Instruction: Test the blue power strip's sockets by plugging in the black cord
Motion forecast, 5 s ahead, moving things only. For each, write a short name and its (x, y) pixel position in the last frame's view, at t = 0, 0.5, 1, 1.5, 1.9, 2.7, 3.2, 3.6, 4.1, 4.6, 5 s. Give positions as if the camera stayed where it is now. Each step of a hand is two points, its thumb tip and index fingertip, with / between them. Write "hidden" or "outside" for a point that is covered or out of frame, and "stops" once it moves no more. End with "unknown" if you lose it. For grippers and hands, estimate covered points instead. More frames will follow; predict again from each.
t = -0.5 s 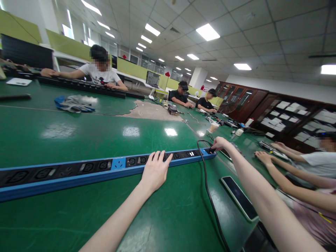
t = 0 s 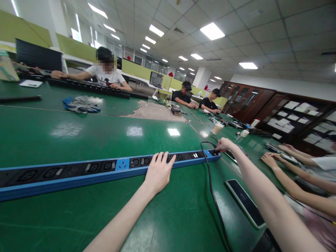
black power cord with plug: (211, 183) (209, 184) (210, 184) (209, 183) (209, 182) (200, 180) (185, 214) (143, 247) outside outside outside
left hand: (169, 167)/(176, 156) (169, 168)/(177, 156) (169, 167)/(176, 156) (169, 168)/(175, 156) (169, 168)/(176, 156) (170, 167)/(175, 156) (203, 166)/(204, 170) (158, 177)/(163, 179) (100, 202)/(114, 194) (34, 236)/(58, 221) outside/(45, 235)
right hand: (216, 151)/(218, 151) (216, 150)/(219, 151) (216, 150)/(219, 150) (215, 150)/(218, 149) (216, 148)/(218, 148) (216, 143)/(218, 142) (215, 170)/(210, 163) (262, 203)/(263, 200) (261, 215)/(259, 209) (247, 181)/(247, 182) (86, 199)/(100, 166)

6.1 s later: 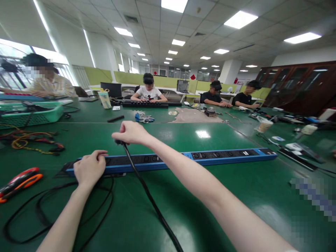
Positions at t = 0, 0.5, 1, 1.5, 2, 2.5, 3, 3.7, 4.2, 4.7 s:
black power cord with plug: (147, 192) (138, 202) (129, 202) (117, 208) (118, 211) (117, 210) (118, 209) (116, 208) (114, 210) (121, 198)
right hand: (108, 136)/(123, 135) (111, 153)/(120, 152) (108, 153)/(116, 152) (108, 156)/(113, 153) (108, 155)/(111, 154) (109, 154)/(112, 155) (109, 157)/(115, 157) (107, 157)/(113, 157) (106, 158)/(113, 156) (107, 140)/(118, 145)

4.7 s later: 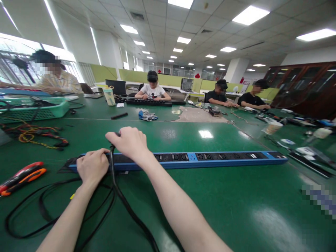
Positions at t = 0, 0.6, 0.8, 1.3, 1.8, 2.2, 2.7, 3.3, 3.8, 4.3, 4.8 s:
black power cord with plug: (123, 198) (152, 193) (151, 195) (162, 195) (173, 181) (171, 175) (188, 217) (171, 190) stops
right hand: (110, 137)/(121, 143) (134, 136)/(141, 141) (132, 139)/(139, 144) (133, 140)/(139, 141) (164, 104)/(163, 105) (172, 102)/(170, 97) (135, 144)/(129, 146) (126, 154)/(125, 156) (126, 155)/(126, 157) (125, 156)/(124, 157) (123, 153)/(123, 154)

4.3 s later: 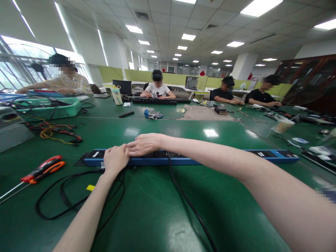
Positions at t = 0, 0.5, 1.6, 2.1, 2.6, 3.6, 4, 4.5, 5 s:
right hand: (133, 151)/(133, 152) (132, 148)/(131, 149) (133, 152)/(132, 154) (132, 152)/(132, 154) (131, 152)/(132, 155) (139, 136)/(137, 137) (146, 148)/(143, 150) (143, 152)/(142, 153) (143, 153)/(143, 154)

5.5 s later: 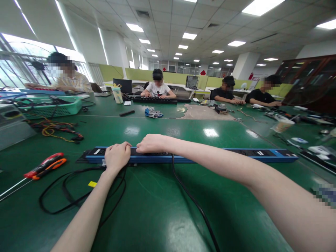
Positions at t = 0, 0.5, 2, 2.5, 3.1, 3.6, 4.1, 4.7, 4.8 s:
black power cord with plug: (180, 183) (180, 183) (170, 196) stops
left hand: (128, 146)/(131, 147) (128, 146)/(131, 147) (161, 150)/(163, 147) (161, 151)/(164, 148) (161, 151)/(164, 147) stops
right hand: (144, 151)/(144, 152) (144, 150)/(143, 151) (175, 146)/(177, 146) (174, 148)/(173, 146) (174, 146)/(177, 149) (174, 148)/(174, 145) stops

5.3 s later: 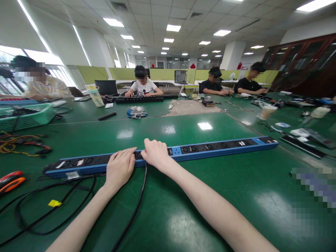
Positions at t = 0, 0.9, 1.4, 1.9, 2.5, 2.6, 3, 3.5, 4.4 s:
black power cord with plug: (140, 202) (182, 190) (177, 194) (176, 195) (175, 197) (176, 197) (176, 197) (175, 198) (174, 200)
left hand: (134, 157)/(139, 148) (134, 156)/(137, 148) (135, 156)/(138, 148) (135, 156)/(138, 148) (135, 157)/(138, 148) (135, 157)/(138, 148) (135, 156)/(138, 148) (150, 157)/(152, 146) (171, 158)/(171, 146)
right hand: (145, 150)/(148, 147) (187, 128)/(191, 128) (178, 143)/(180, 143) (178, 144)/(180, 144) (175, 146)/(178, 148) (176, 147)/(178, 148) (175, 149)/(177, 148) (174, 149)/(176, 149) (176, 147)/(176, 144)

